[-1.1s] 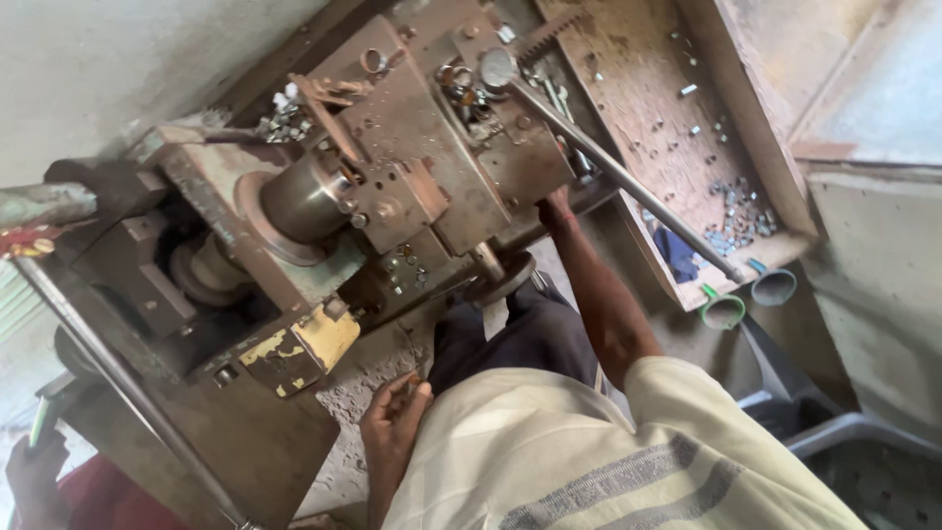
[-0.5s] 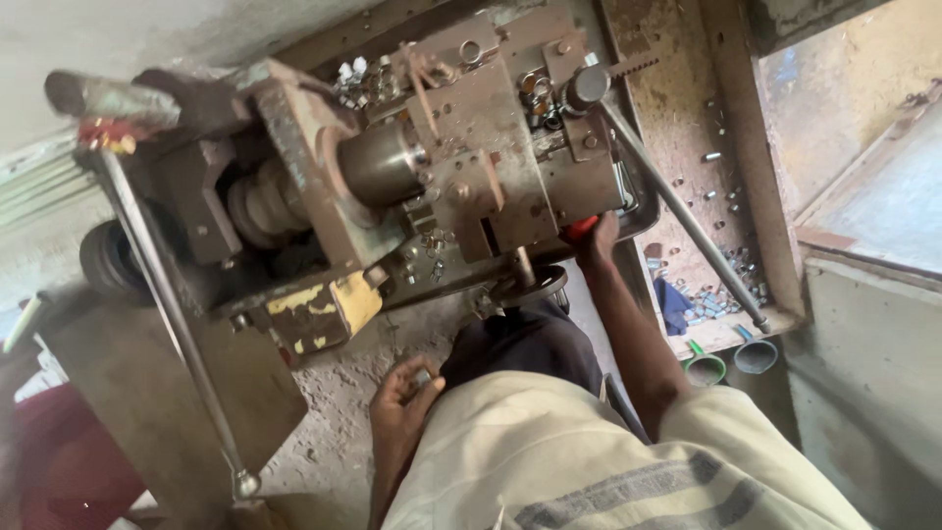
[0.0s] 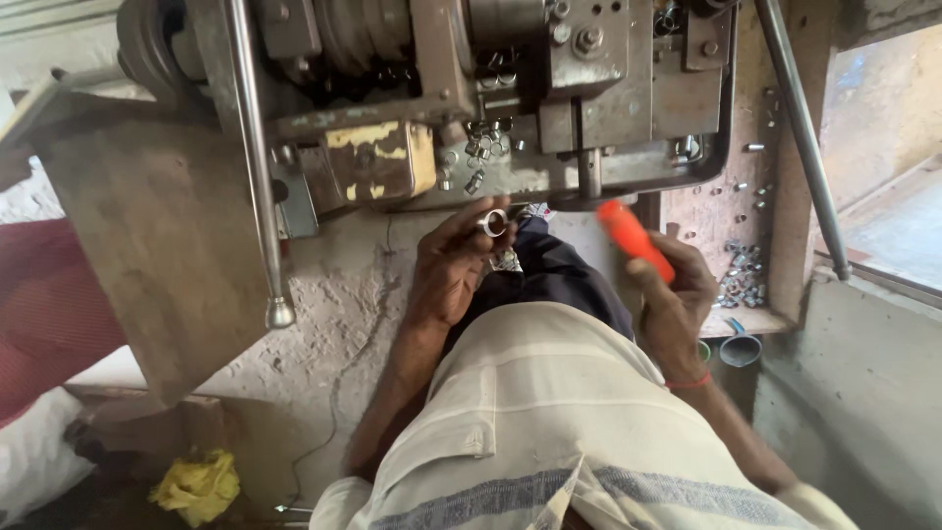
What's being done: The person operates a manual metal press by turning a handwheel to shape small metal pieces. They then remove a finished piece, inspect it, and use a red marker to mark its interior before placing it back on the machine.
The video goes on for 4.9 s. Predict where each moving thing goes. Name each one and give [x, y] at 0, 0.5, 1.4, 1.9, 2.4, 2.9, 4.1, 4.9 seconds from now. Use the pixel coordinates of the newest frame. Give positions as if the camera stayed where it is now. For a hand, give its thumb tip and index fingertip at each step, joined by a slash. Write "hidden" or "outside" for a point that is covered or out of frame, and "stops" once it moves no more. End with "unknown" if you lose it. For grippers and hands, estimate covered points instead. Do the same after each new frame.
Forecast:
orange-red plastic handle: [636, 241] [532, 314] [523, 358] [545, 343] [535, 348] [644, 306] [655, 256] [654, 236]
small shiny metal ring: [495, 222] [478, 306] [478, 336] [514, 388] [536, 394] [581, 295] [598, 237] [604, 219]
left hand: [484, 242]/[485, 202] [483, 323]/[482, 288] [478, 339]/[480, 320] [531, 405]/[512, 349] [539, 414]/[546, 366] [574, 306]/[565, 243] [575, 248]/[619, 221] [616, 240]/[615, 205]
right hand: [638, 265]/[653, 244] [538, 340]/[547, 314] [533, 375]/[537, 363] [547, 361]/[550, 331] [530, 358]/[534, 336] [638, 333]/[666, 297] [638, 273]/[654, 242] [639, 252]/[650, 215]

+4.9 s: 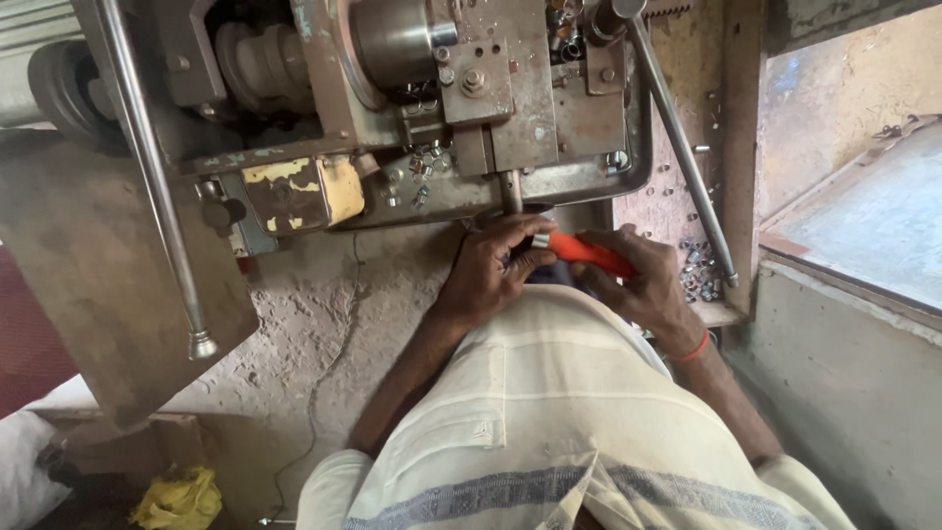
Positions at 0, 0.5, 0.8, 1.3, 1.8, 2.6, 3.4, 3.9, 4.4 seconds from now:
orange-red plastic handle: [589, 255] [621, 224] [585, 192] hidden hidden hidden hidden hidden hidden
small shiny metal ring: [540, 240] [479, 235] hidden hidden hidden hidden hidden hidden hidden
bunch of small metal rings: [562, 26] [562, 26] [562, 26] [562, 26] [562, 26] [583, 33] [577, 38] [577, 19] hidden
left hand: [552, 261]/[551, 225] [491, 246]/[488, 224] [454, 196]/[453, 198] [438, 220]/[431, 214] [419, 280]/[403, 278] [420, 289]/[405, 288] stops
right hand: [576, 271]/[584, 234] [620, 233]/[628, 213] [577, 187]/[596, 173] [595, 184]/[591, 182] [565, 39]/[578, 39] [598, 91]/[602, 66] [603, 69]/[590, 61] [596, 38]/[594, 20] [572, 60]/[573, 95]

